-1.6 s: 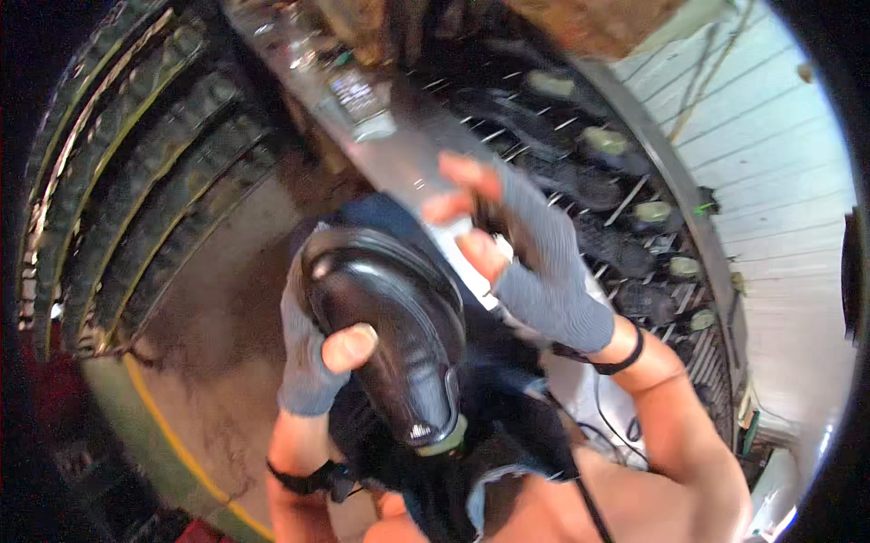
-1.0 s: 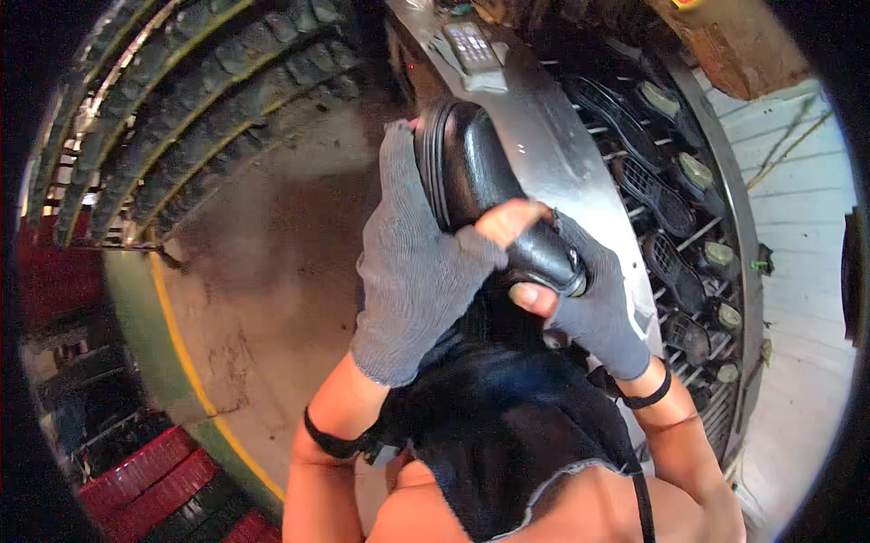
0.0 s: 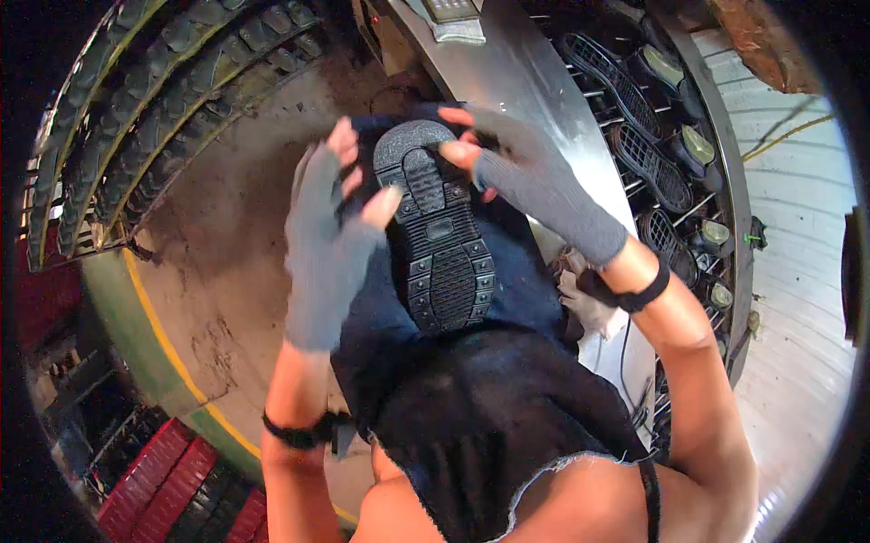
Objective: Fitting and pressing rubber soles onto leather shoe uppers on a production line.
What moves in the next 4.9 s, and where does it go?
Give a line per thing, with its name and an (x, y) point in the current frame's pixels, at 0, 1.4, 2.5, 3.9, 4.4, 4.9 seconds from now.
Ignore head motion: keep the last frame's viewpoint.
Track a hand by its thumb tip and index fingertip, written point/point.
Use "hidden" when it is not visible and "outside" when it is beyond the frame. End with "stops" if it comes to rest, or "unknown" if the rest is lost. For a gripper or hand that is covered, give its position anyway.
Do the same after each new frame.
black leather shoe with rubber sole on green last: (432, 228) (449, 188) (690, 407) hidden hidden hidden
black rubber sole: (682, 367) (682, 367) (682, 367) (445, 179) (536, 235) (502, 139)
black leather shoe upper on green last: (714, 346) (714, 346) (714, 346) (706, 362) (750, 308) (468, 243)
left hand: (399, 201)/(380, 146) (483, 245)/(440, 112) (405, 186)/(416, 167) (412, 234)/(410, 220) (474, 159)/(472, 128) (429, 141)/(443, 98)
right hand: (456, 161)/(451, 128) (511, 171)/(454, 137) (686, 400)/(692, 404) (702, 357)/(700, 359) (752, 332)/(741, 314) (571, 255)/(526, 231)

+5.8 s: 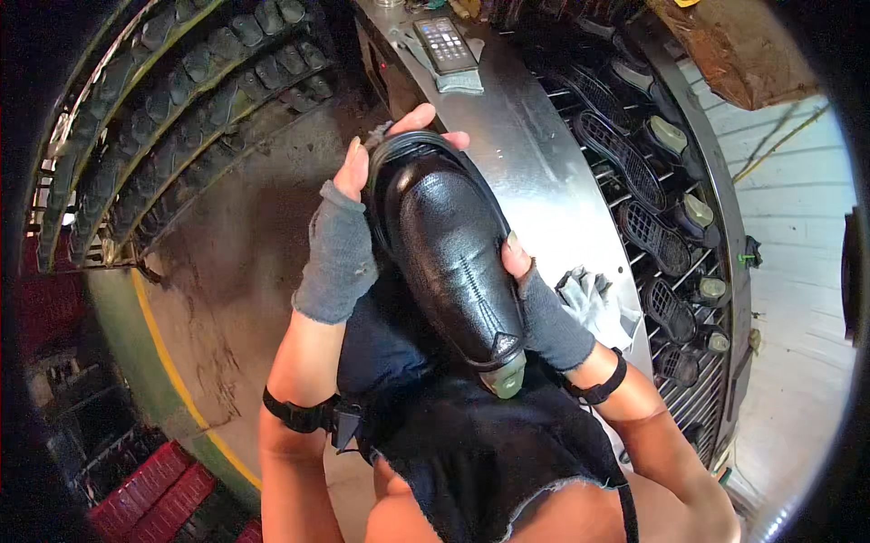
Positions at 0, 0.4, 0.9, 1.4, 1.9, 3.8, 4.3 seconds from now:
black rubber sole: (405, 152) (407, 155) (379, 195) (410, 254) (519, 246) (457, 309) (429, 207)
black leather shoe upper on green last: (455, 265) (459, 263) (393, 295) (406, 333) (567, 339) (428, 215) (424, 171)
left hand: (342, 131)/(424, 111) (357, 142)/(438, 113) (387, 346)/(322, 158) (307, 335)/(325, 196) (576, 335)/(540, 180) (444, 339)/(449, 292) (417, 208)/(398, 175)
right hand: (505, 231)/(448, 241) (509, 231)/(451, 245) (457, 262)/(444, 313) (489, 322)/(472, 271) (543, 343)/(526, 187) (498, 330)/(486, 284) (446, 205)/(444, 176)

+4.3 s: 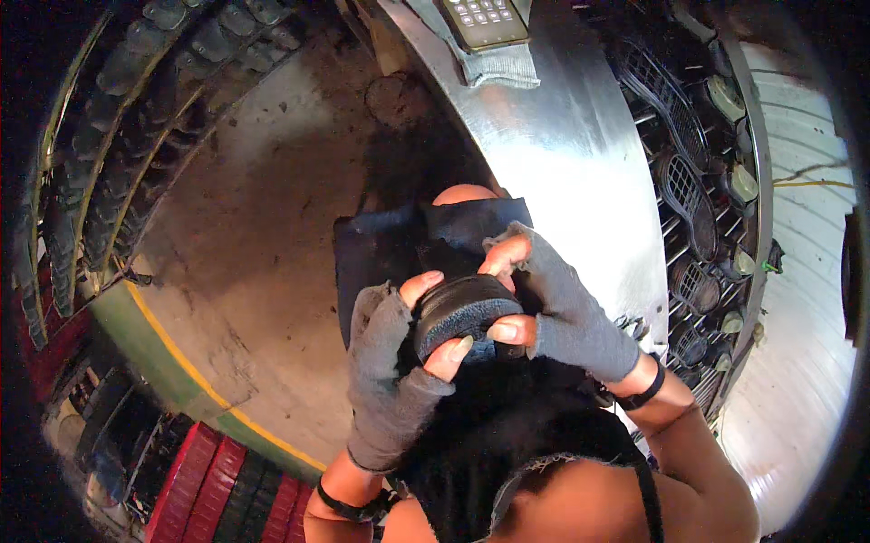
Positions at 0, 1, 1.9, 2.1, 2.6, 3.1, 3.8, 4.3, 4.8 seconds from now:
black rubber sole: (469, 323) (732, 368) hidden hidden hidden hidden hidden hidden hidden
black leather shoe upper on green last: (459, 265) (749, 360) hidden hidden hidden hidden hidden hidden hidden
black rubber sole: (687, 342) (687, 342) (674, 382) (715, 353) (463, 320) (497, 348) (553, 420) (468, 404) (476, 445)
black leather shoe upper on green last: (731, 323) (731, 323) (731, 323) (727, 336) (716, 368) (752, 397) (500, 385) (572, 344) (503, 368)
left hand: (454, 335)/(420, 272) (593, 409)/(617, 352) (475, 359)/(481, 325) (570, 374)/(578, 336) (479, 335)/(498, 323) (458, 343)/(440, 298) (436, 484)/(470, 375) (454, 349)/(485, 245) (392, 507)/(534, 331)
right hand: (495, 334)/(491, 277) (756, 383)/(748, 344) (703, 386)/(706, 398) (742, 370)/(755, 364) (732, 361)/(729, 367) (588, 354)/(589, 351) (578, 449)/(517, 400) (662, 429)/(575, 387) (583, 435)/(510, 407)

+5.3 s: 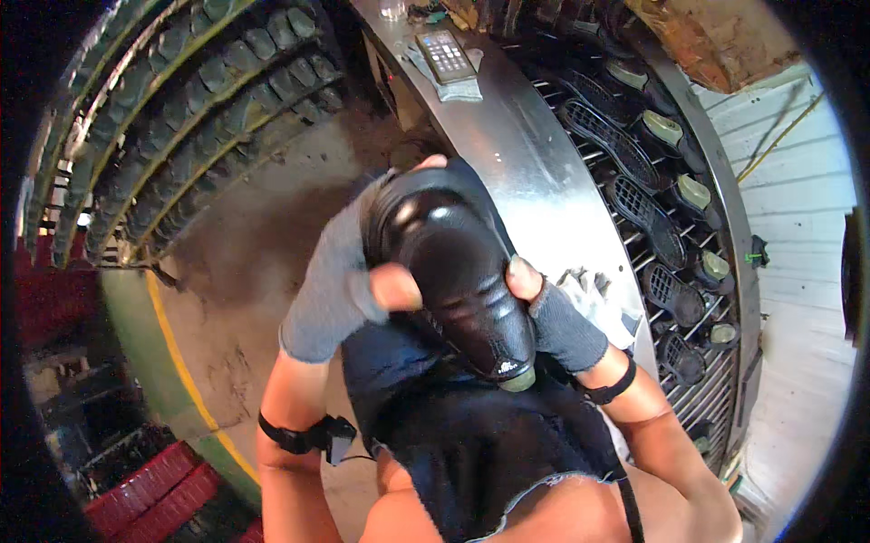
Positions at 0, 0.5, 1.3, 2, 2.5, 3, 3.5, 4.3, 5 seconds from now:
black rubber sole: (415, 187) (371, 259) (481, 223) (438, 230) (427, 260) (431, 266) (426, 225) (436, 250) (442, 206)
black leather shoe upper on green last: (462, 278) (375, 339) (516, 315) (498, 240) (455, 257) (423, 219) (425, 215) (423, 231) (453, 306)
left hand: (393, 255)/(430, 159) (292, 348)/(321, 202) (526, 321)/(486, 177) (497, 322)/(419, 232) (414, 326)/(454, 316) (421, 292)/(411, 238) (420, 230)/(402, 195) (365, 245)/(389, 171) (436, 329)/(479, 332)
right hand: (508, 252)/(450, 275) (451, 311)/(468, 278) (517, 273)/(508, 169) (518, 301)/(529, 250) (460, 230)/(459, 194) (459, 270)/(460, 242) (443, 230)/(448, 205) (439, 243)/(419, 176) (547, 238)/(483, 205)

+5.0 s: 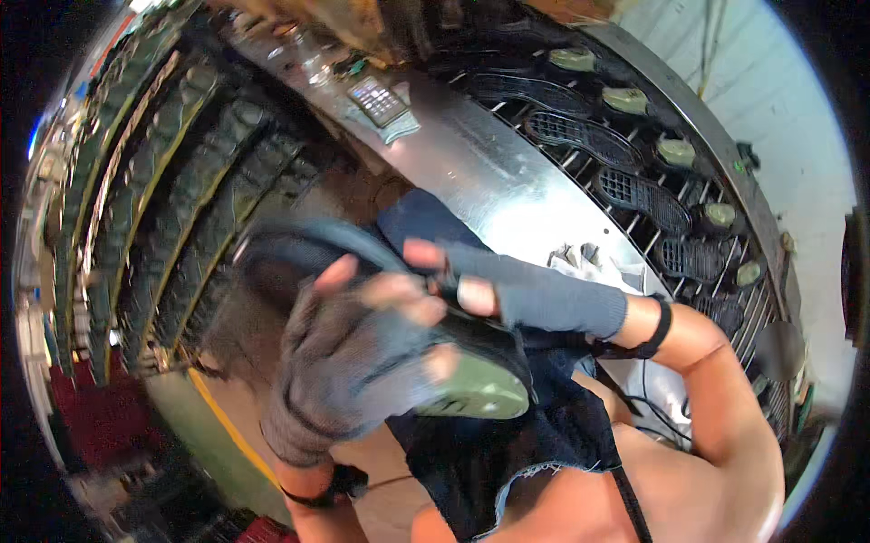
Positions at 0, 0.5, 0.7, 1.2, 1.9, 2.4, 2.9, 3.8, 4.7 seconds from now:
black rubber sole: (381, 258) (432, 348) (468, 282) (744, 353) hidden hidden hidden hidden hidden
black leather shoe upper on green last: (435, 333) (446, 304) (505, 260) (762, 346) hidden hidden hidden hidden hidden
black rubber sole: (710, 310) (710, 310) (710, 310) (710, 310) (662, 260) (448, 285) (448, 283) (445, 305) (353, 235)
black leather shoe upper on green last: (748, 273) (748, 273) (748, 273) (748, 273) (748, 273) (755, 276) (750, 231) (481, 255) (407, 302)
left hand: (414, 359)/(446, 353) (388, 275)/(341, 249) (444, 236)/(417, 180) (354, 274)/(358, 261) (527, 247)/(533, 246) (443, 292)/(443, 279) (381, 249)/(379, 227) (383, 202)/(398, 188) (311, 239)/(370, 191)
right hand: (472, 254)/(423, 241) (472, 320)/(458, 299) (531, 260)/(523, 268) (759, 337)/(761, 343) (672, 286)/(672, 227) (681, 245)/(691, 232) (756, 252)/(747, 247) (511, 231)/(484, 250) (459, 262)/(428, 286)

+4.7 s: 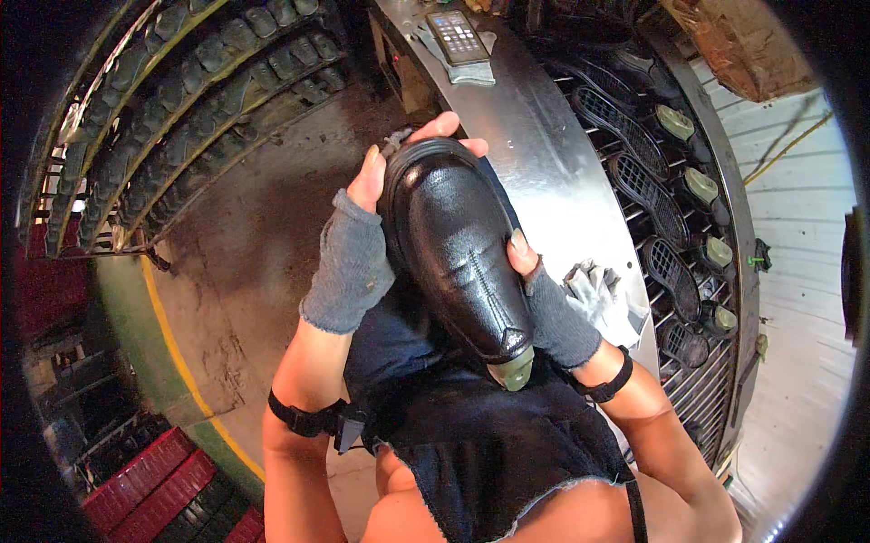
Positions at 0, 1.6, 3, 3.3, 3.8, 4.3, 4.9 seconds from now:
black rubber sole: (411, 156) (492, 208) (441, 240) (463, 296) (441, 221) (434, 207) (631, 250)
black leather shoe upper on green last: (462, 261) (562, 314) (460, 213) (434, 208) (435, 187) (421, 150) (696, 264)
left hand: (362, 140)/(441, 116) (567, 274)/(488, 136) (415, 200)/(392, 145) (441, 309)/(436, 249) (432, 209)/(411, 171) (430, 222)/(398, 145) (562, 243)/(599, 174)
right hand: (512, 233)/(457, 246) (572, 310)/(567, 141) (457, 174)/(452, 160) (494, 279)/(478, 235) (451, 198)/(454, 167) (445, 169)/(423, 137) (693, 266)/(659, 249)

